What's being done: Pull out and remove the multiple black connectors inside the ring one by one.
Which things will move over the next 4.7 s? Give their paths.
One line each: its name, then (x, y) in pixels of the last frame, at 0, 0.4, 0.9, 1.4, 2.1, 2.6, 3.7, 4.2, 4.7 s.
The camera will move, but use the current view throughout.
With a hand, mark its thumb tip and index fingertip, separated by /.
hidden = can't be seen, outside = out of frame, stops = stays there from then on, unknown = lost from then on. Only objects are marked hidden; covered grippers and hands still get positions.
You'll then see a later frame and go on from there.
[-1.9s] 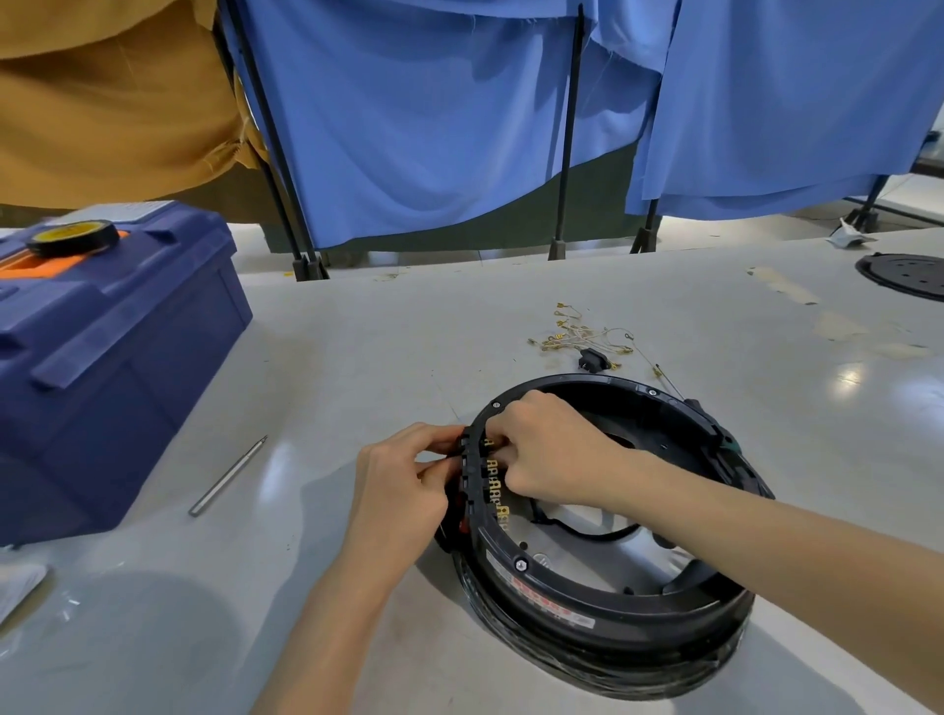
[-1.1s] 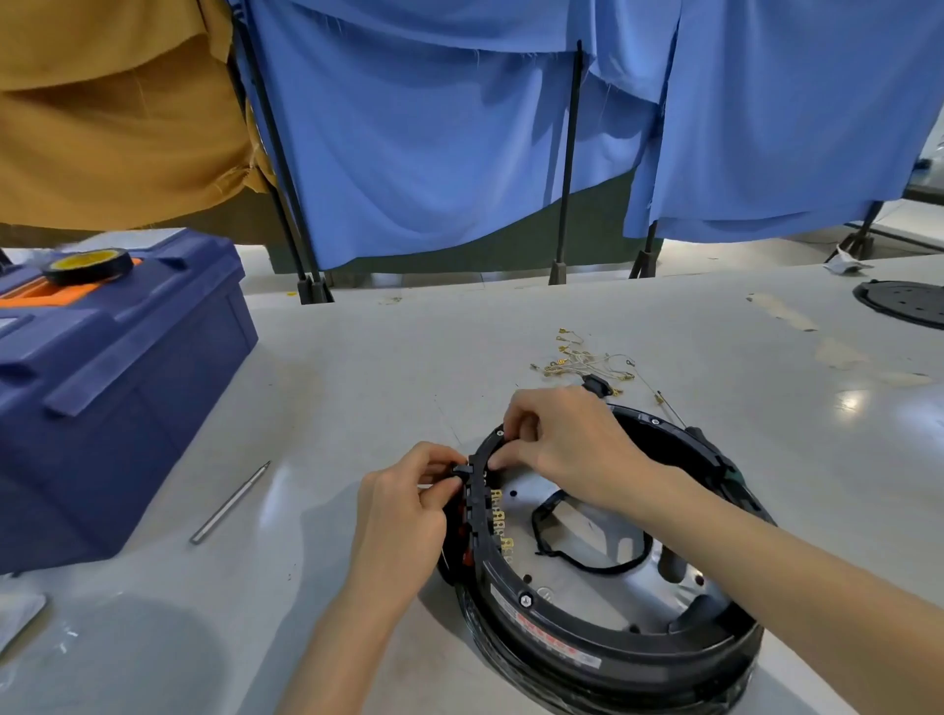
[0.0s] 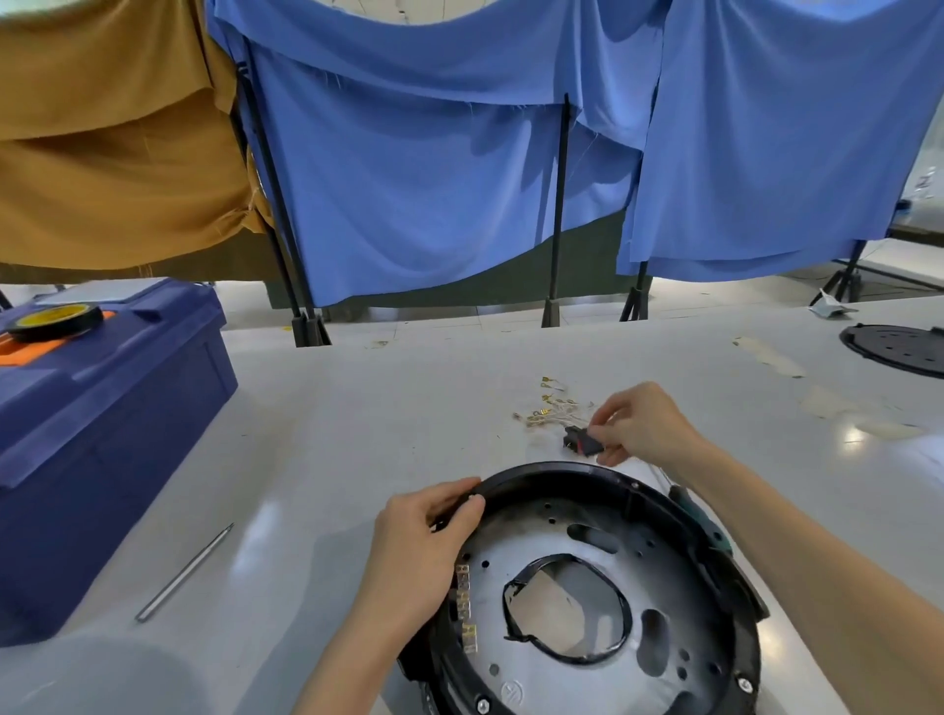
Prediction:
round black housing with metal base: (583, 612) (585, 609) (587, 639) (584, 647) (585, 657) (585, 652) (539, 632) (545, 639) (553, 668)
black and red switch connector: (583, 441) (556, 464) stops
black and red switch connector: (462, 578) (462, 578) (443, 576) (442, 579) (428, 571) (412, 565) (597, 466) (587, 470) (587, 470)
black and red switch connector: (463, 604) (463, 604) (463, 604) (463, 604) (463, 604) (463, 604) (463, 604) (463, 604) (398, 655)
left hand: (482, 498)/(486, 476) (473, 491)/(491, 480) (420, 562)/(428, 554) (420, 595)/(439, 576) (417, 586)/(440, 574) (407, 568)/(423, 559) (411, 589)/(453, 512) (415, 583)/(454, 511) (397, 527)/(393, 556)
right hand: (592, 433)/(595, 434) (580, 437)/(589, 442) (464, 604)/(465, 594) (465, 567)/(474, 577) (477, 565)/(467, 587) (460, 535)/(462, 545) (607, 455)/(618, 481) (603, 420)/(622, 455) (431, 614)/(442, 614)

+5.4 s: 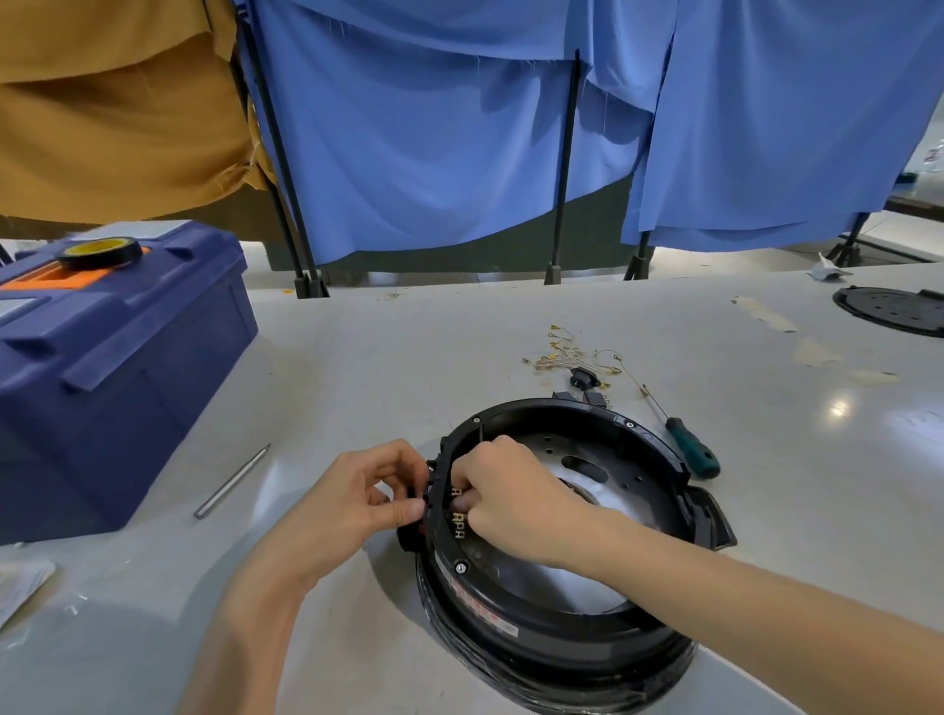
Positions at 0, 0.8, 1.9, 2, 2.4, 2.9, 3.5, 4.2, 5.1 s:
left hand: (427, 508)/(426, 495) (431, 505)/(423, 493) (432, 502)/(426, 494) (430, 503)/(426, 495) (432, 500)/(425, 494) (432, 505)/(427, 495) (436, 503)/(428, 493) (434, 492)/(430, 489) (435, 482)/(426, 483)

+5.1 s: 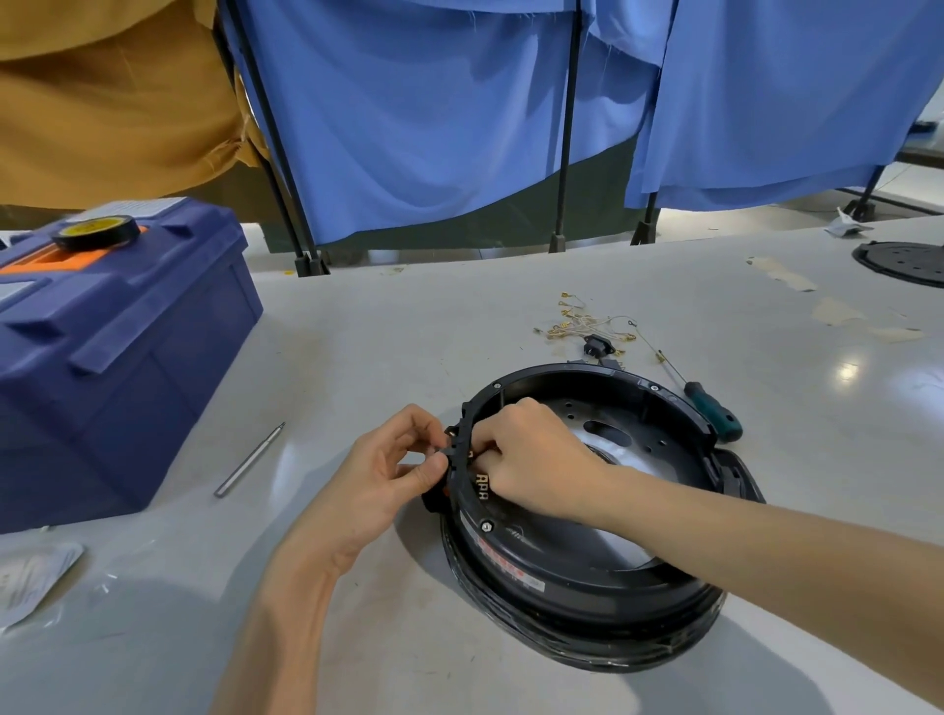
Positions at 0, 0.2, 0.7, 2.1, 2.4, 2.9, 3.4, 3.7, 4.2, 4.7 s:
round black housing with metal base: (594, 515) (594, 515) (594, 486) (597, 513) (596, 514) (596, 514) (596, 516) (596, 515) (591, 514) (604, 517)
black and red switch connector: (450, 456) (435, 448) (549, 333) (636, 367) stops
black and red switch connector: (476, 486) (476, 486) (476, 486) (464, 484) (452, 481) (451, 481) stops
left hand: (456, 454)/(447, 455) (429, 434)/(428, 436) (490, 363)/(460, 316) (460, 495)/(456, 470) (460, 519)/(456, 473) (461, 521)/(439, 495) (463, 516)/(446, 488) (466, 519)/(458, 472) (463, 516)/(449, 487) (470, 513)/(457, 478)
right hand: (484, 454)/(487, 467) (464, 447)/(485, 449) (547, 333)/(540, 325) (492, 502)/(495, 486) (491, 476)/(509, 483) (489, 468)/(490, 473) (484, 469)/(496, 485) (490, 473)/(505, 482) (492, 470)/(485, 475) (500, 468)/(488, 487)

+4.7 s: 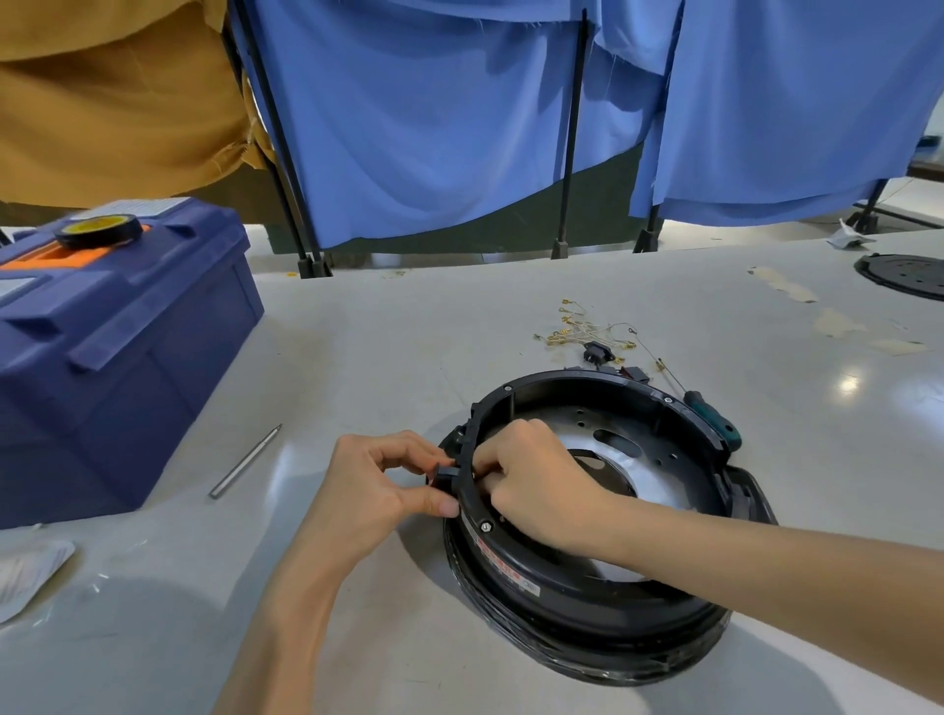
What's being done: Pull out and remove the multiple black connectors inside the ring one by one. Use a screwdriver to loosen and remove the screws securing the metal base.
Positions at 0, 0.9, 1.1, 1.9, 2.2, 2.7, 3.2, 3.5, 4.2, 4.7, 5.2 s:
round black housing with metal base: (599, 525) (598, 489) (589, 481) (579, 484) (578, 485) (572, 496) (568, 504) (564, 483) (554, 368) (558, 427) (546, 482)
black and red switch connector: (444, 479) (616, 313) (661, 354) (653, 365) (658, 369) hidden hidden hidden hidden hidden hidden
left hand: (464, 519)/(451, 483) (525, 401)/(495, 352) (487, 433)/(528, 387) (477, 432)/(505, 385) (477, 434)/(502, 387) (482, 417)/(479, 368) (702, 623)/(670, 501) (686, 536)/(639, 512) (465, 270)/(498, 293) (376, 339)/(416, 357) (452, 397)/(443, 367)
right hand: (496, 474)/(484, 492) (615, 326)/(618, 321) (667, 358)/(676, 349) (683, 362)/(659, 356) (684, 366)/(660, 354) (591, 383)/(598, 392) (615, 390)/(611, 404) (619, 317)/(618, 353) (617, 373)/(602, 361) (641, 390)/(621, 391) (601, 386)/(617, 397)

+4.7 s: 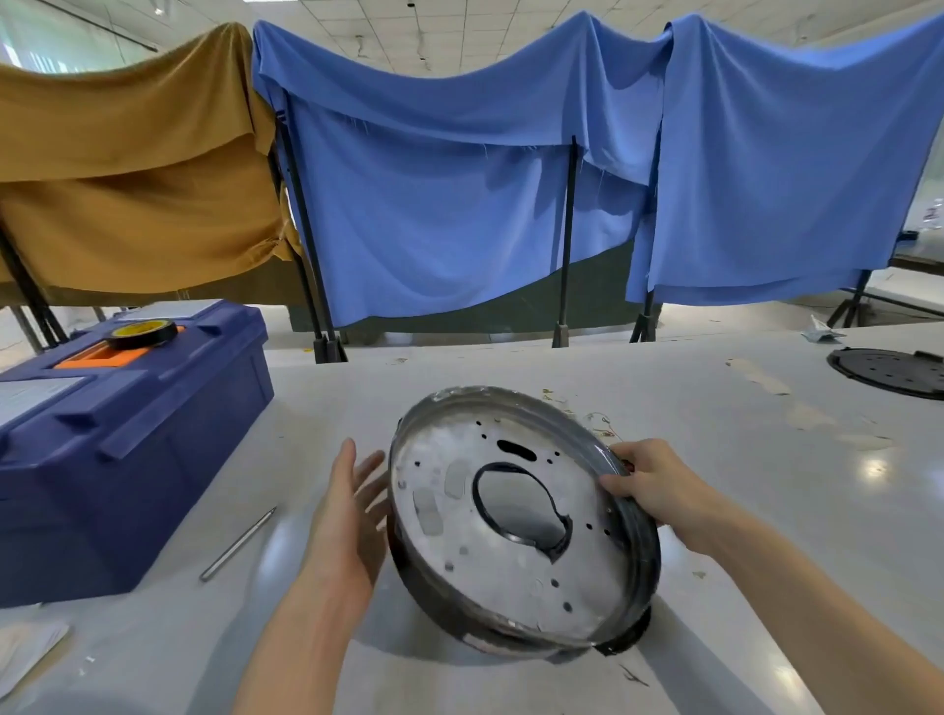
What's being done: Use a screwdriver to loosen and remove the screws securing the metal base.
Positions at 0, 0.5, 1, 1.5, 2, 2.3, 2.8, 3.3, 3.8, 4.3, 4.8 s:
round black housing with metal base: (524, 519) (514, 572) (504, 577) (495, 572) (496, 578) (497, 578) (497, 578) (490, 590) stops
teal-handled screwdriver: (668, 496) (668, 496) (668, 496) (662, 459) (657, 429) (569, 424) (577, 424) (593, 429) (595, 423) (592, 423) (574, 423)
left hand: (362, 435)/(398, 449) (430, 487)/(424, 458) (412, 466)/(409, 473) (518, 531)/(531, 487) (520, 552)/(535, 512) (520, 556)/(535, 509) (515, 557)/(535, 505) (497, 558)/(528, 521) (520, 555)/(542, 524) stops
right hand: (606, 483)/(588, 483) (569, 478)/(580, 491) (540, 449)/(595, 474) (651, 481)/(648, 471) (659, 440)/(659, 420) (555, 422)/(556, 420) (586, 391)/(585, 404) (599, 381)/(598, 387) (602, 378)/(600, 370) (598, 380)/(598, 370) (577, 381)/(574, 367)

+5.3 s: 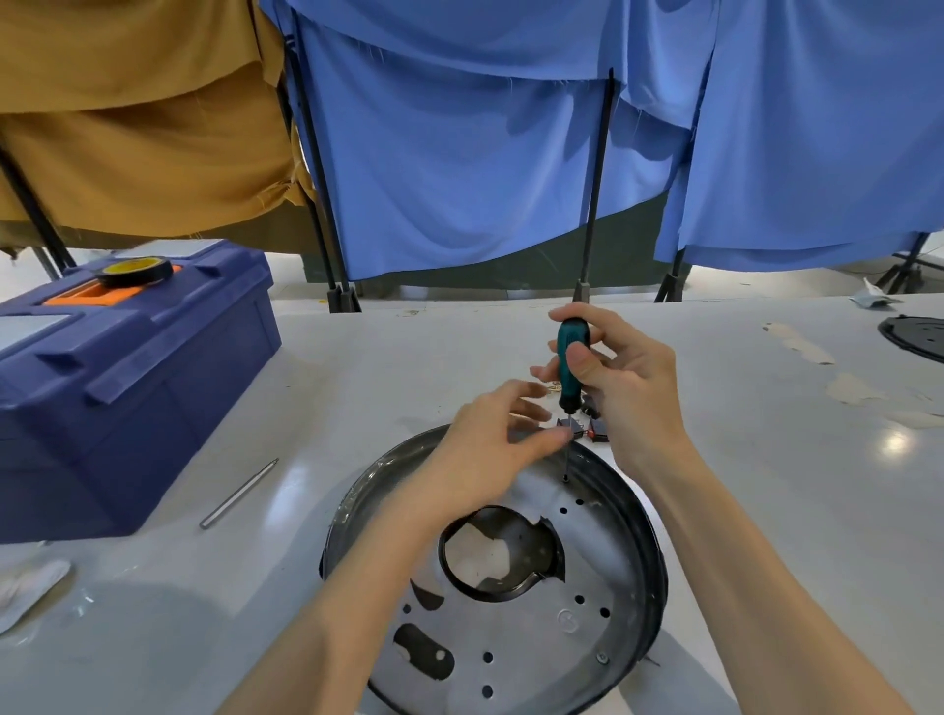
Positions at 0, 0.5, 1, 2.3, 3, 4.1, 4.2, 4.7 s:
left hand: (571, 427)/(556, 389) (581, 389)/(588, 397) (572, 385)/(590, 391) (573, 385)/(583, 394) (579, 393)/(588, 384) (585, 391)/(591, 387) (584, 391)/(582, 394) (587, 401)/(573, 394)

